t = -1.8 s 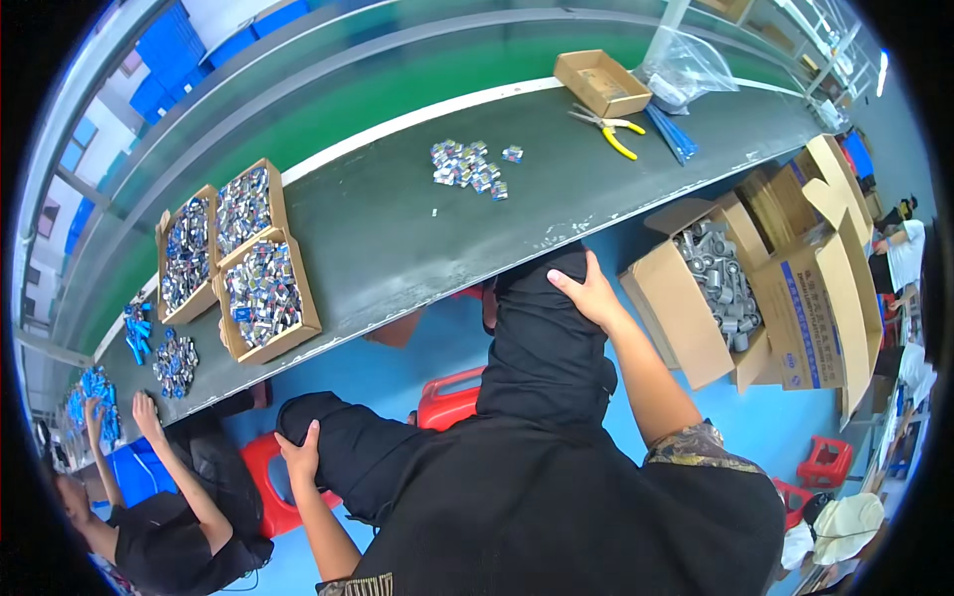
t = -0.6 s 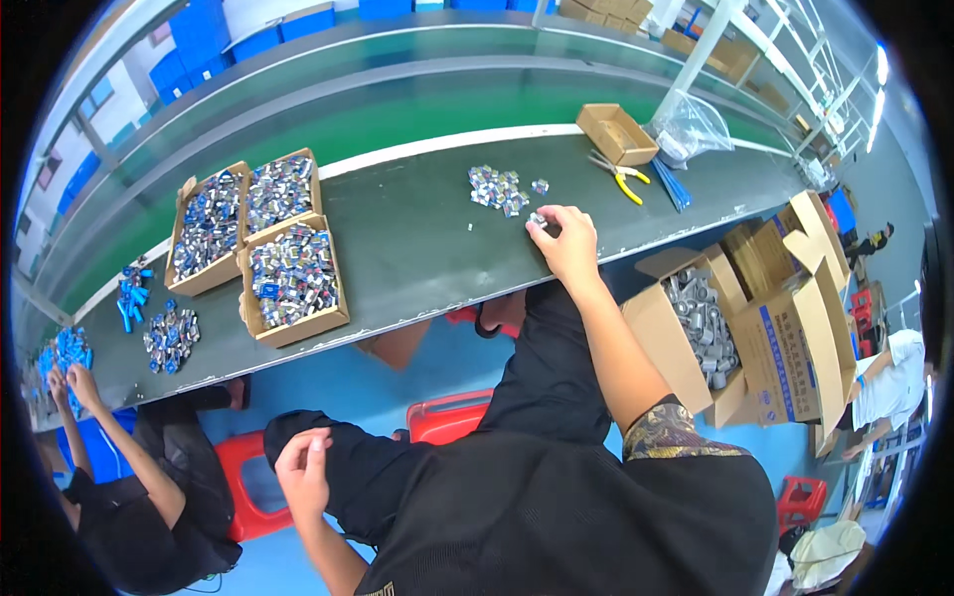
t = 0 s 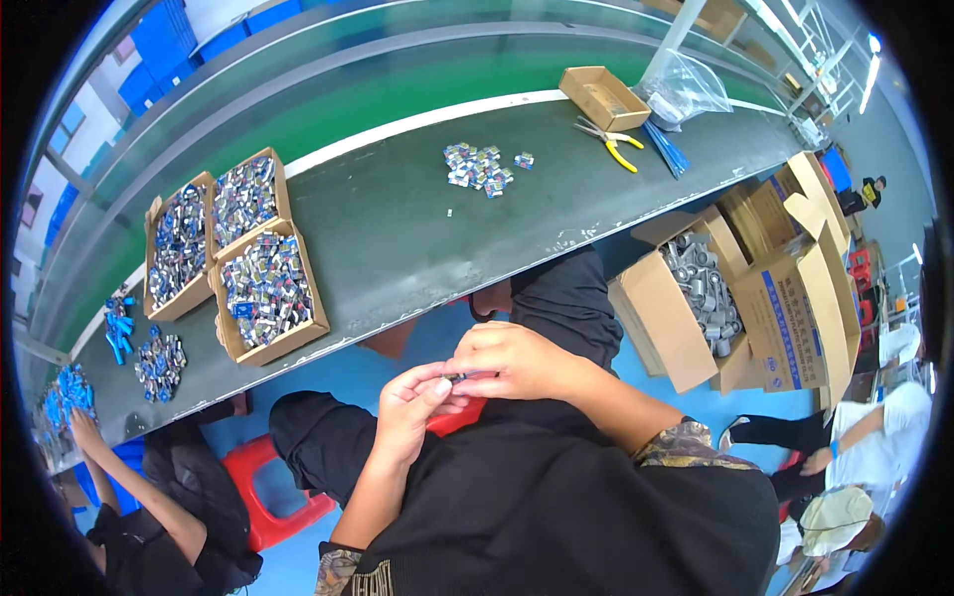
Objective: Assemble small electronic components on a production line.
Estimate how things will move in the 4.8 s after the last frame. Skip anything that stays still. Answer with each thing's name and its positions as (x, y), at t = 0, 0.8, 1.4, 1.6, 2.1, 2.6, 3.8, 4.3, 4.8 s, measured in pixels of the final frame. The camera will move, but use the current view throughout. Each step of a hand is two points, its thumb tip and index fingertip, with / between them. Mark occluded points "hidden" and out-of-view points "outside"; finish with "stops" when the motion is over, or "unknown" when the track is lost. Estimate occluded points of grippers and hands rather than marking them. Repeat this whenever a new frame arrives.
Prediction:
small blue circuit board with display: (456, 377) (439, 383) (426, 372) (430, 376) (429, 375) (424, 375) (428, 341) stops
tiny silver clip: (449, 213) (430, 298) (418, 365) (422, 370) (421, 369) (416, 368) (421, 328) (428, 319) (419, 320)
left hand: (443, 379)/(452, 370) (428, 398)/(425, 384) (419, 389)/(411, 372) (425, 389)/(416, 374) (425, 389)/(416, 375) (420, 387)/(413, 372) (416, 358)/(424, 360) (433, 351)/(436, 362) (424, 346)/(433, 362)
right hand: (466, 388)/(448, 368) (455, 211)/(462, 208) (436, 349)/(426, 358) (439, 354)/(431, 361) (436, 365)/(432, 364) (432, 363)/(428, 365) (437, 347)/(444, 361) (444, 341)/(451, 355) (438, 339)/(446, 353)

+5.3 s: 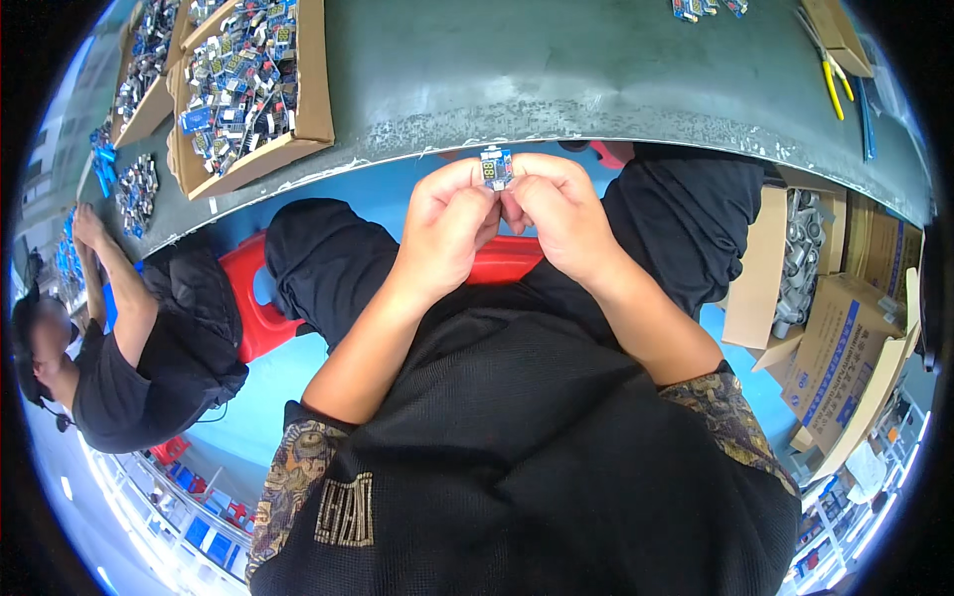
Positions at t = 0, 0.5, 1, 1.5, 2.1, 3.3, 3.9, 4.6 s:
small blue circuit board with display: (496, 168) (497, 161) (433, 189) hidden hidden hidden hidden hidden
left hand: (487, 182)/(505, 210) (489, 171)/(505, 199) (238, 436)/(283, 432) outside (371, 479)/(377, 439) (419, 222)/(407, 226) (412, 230)/(400, 231) (419, 217)/(412, 222)
right hand: (514, 184)/(512, 212) (512, 174)/(507, 203) (448, 207)/(465, 240) (277, 98)/(293, 80) outside unknown

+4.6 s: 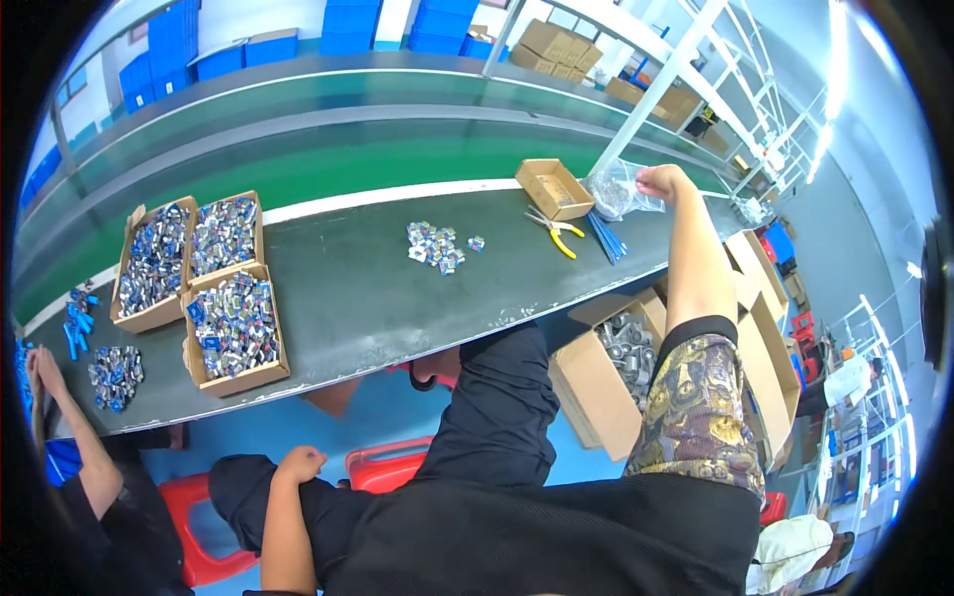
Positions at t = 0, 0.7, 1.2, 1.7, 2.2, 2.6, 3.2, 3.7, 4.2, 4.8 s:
small blue circuit board with display: (447, 267) (447, 267) (447, 267) (447, 267) (447, 267) (447, 267) (447, 267) hidden hidden (420, 348)
tiny silver clip: hidden hidden hidden hidden hidden hidden (390, 355) (466, 300) (486, 301) (430, 342)
left hand: (325, 458)/(321, 465) (333, 446)/(329, 454) (328, 451)/(325, 459) (338, 439)/(340, 447) (357, 381)/(372, 377) (377, 358)/(389, 366) (386, 358)/(390, 363) (439, 280)/(434, 271) (449, 280)/(450, 273) (424, 357)/(420, 340)
right hand: (636, 174)/(634, 174) (373, 305)/(367, 297) (363, 316)/(341, 307) (370, 309)/(362, 293) (372, 348)/(360, 314) (398, 364)/(389, 326) (403, 365)/(403, 352) (468, 308)/(472, 301) (488, 308)/(492, 302) (444, 344)/(436, 339)

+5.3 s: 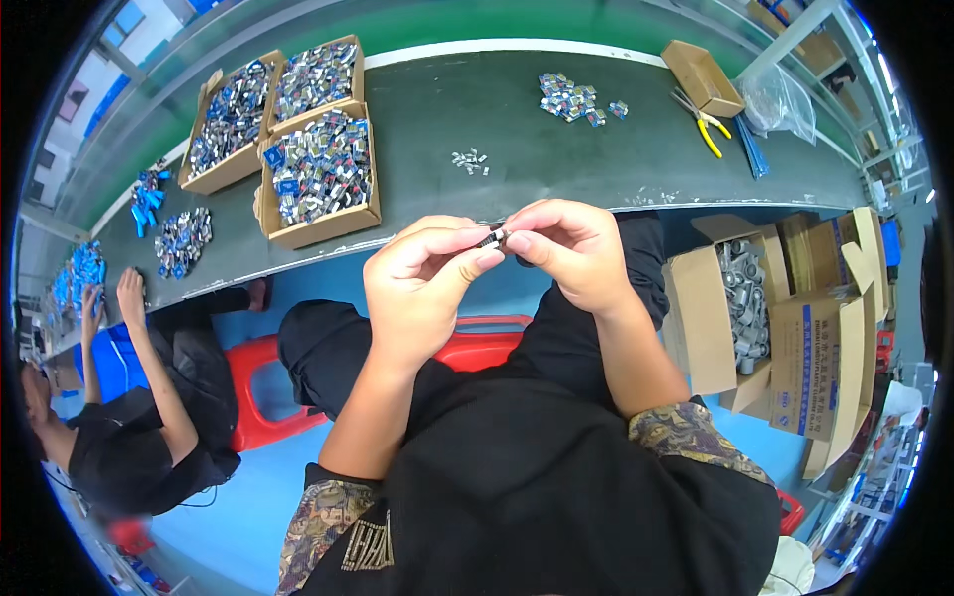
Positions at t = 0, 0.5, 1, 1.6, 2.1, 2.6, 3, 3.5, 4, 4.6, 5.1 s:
small blue circuit board with display: (493, 238) (457, 254) (456, 270) (467, 254) (471, 255) (481, 254) (479, 260) (478, 256) stops
tiny silver clip: (502, 234) (466, 246) (466, 262) (475, 247) (471, 247) (480, 245) (477, 249) (474, 246) (475, 246) (477, 241) hidden
left hand: (487, 256)/(484, 235) (452, 272)/(442, 248) (448, 291)/(440, 270) (463, 270)/(458, 246) (463, 261)/(464, 254) (475, 256)/(475, 252) (474, 280)/(471, 291) (476, 274)/(473, 288) (475, 271)/(478, 285) (472, 263)/(488, 276) (475, 262)/(494, 273)
right hand: (518, 241)/(513, 230) (481, 254)/(478, 243) (479, 266)/(475, 256) (489, 254)/(488, 245) (498, 269)/(494, 271) (491, 276)/(497, 286) (491, 271)/(503, 283) (492, 266)/(502, 277) (491, 267)/(500, 281) (491, 261)/(497, 277) (489, 255)/(492, 272)

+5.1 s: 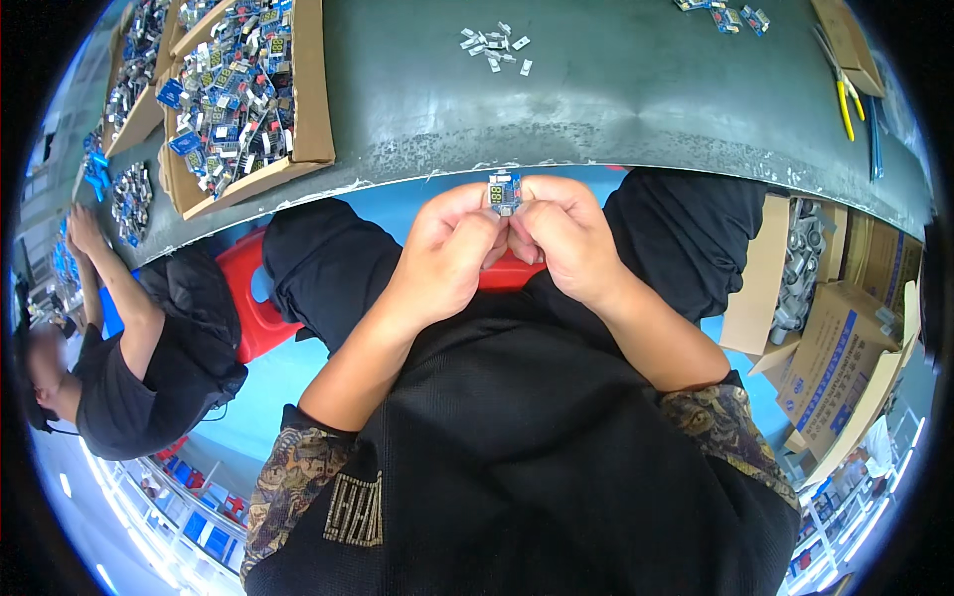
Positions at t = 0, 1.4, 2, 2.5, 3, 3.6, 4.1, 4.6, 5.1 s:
small blue circuit board with display: hidden hidden hidden outside (466, 258) (476, 249) (428, 290) (450, 296) (446, 288)
tiny silver clip: hidden hidden hidden hidden (520, 73) (524, 70) (417, 312) (437, 319) (438, 302)
left hand: (495, 207)/(524, 231) (454, 225)/(449, 233) (451, 227)/(442, 232) (464, 219)/(459, 221) (476, 273)/(493, 242) (455, 256)/(475, 241) (424, 313)/(424, 269) (445, 329)/(437, 287) (443, 336)/(422, 295)
right hand: (520, 205)/(520, 236) outside outside outside (507, 276)/(490, 253) (562, 76)/(556, 59) (475, 268)/(465, 252) (487, 293)/(481, 269) (498, 276)/(487, 255)

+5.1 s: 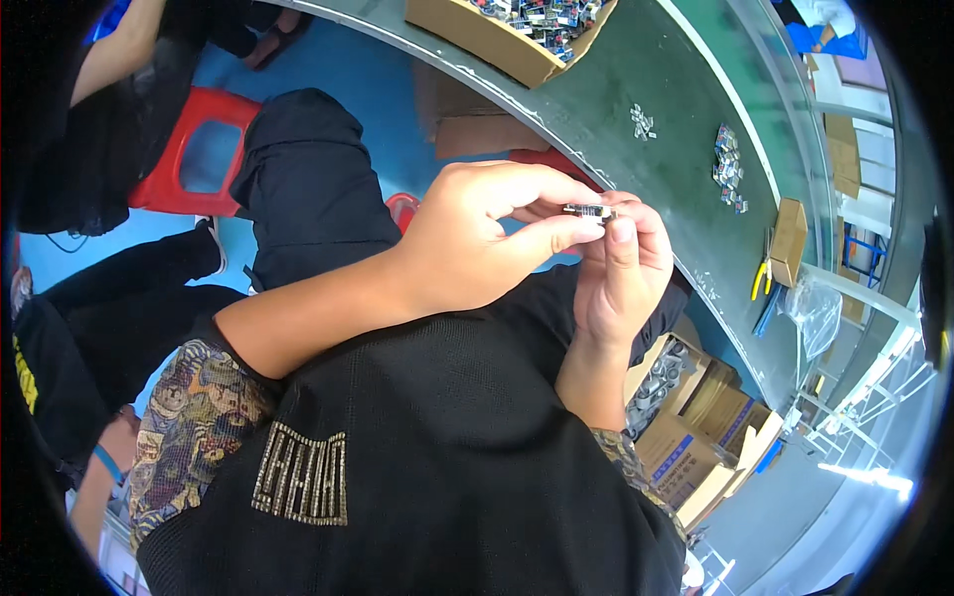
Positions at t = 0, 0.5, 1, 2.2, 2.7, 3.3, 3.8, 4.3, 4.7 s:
small blue circuit board with display: (587, 212) (586, 221) (568, 181) (525, 194) (542, 193) (560, 199) (568, 200) stops
tiny silver clip: (607, 212) hidden hidden hidden (559, 191) (582, 186) hidden hidden hidden
left hand: (584, 236)/(590, 202) (582, 241)/(584, 215) (569, 199)/(565, 183) (519, 196)/(519, 193) (540, 201)/(542, 191) (543, 214)/(534, 227) (557, 205)/(553, 229) (559, 206)/(564, 231) (561, 203)/(569, 228)
right hand: (619, 225)/(608, 213) (601, 221)/(598, 200) (592, 187)/(581, 181) (516, 220)/(508, 225) (528, 214)/(523, 225) (562, 217)/(560, 237) (571, 215)/(560, 222) stops

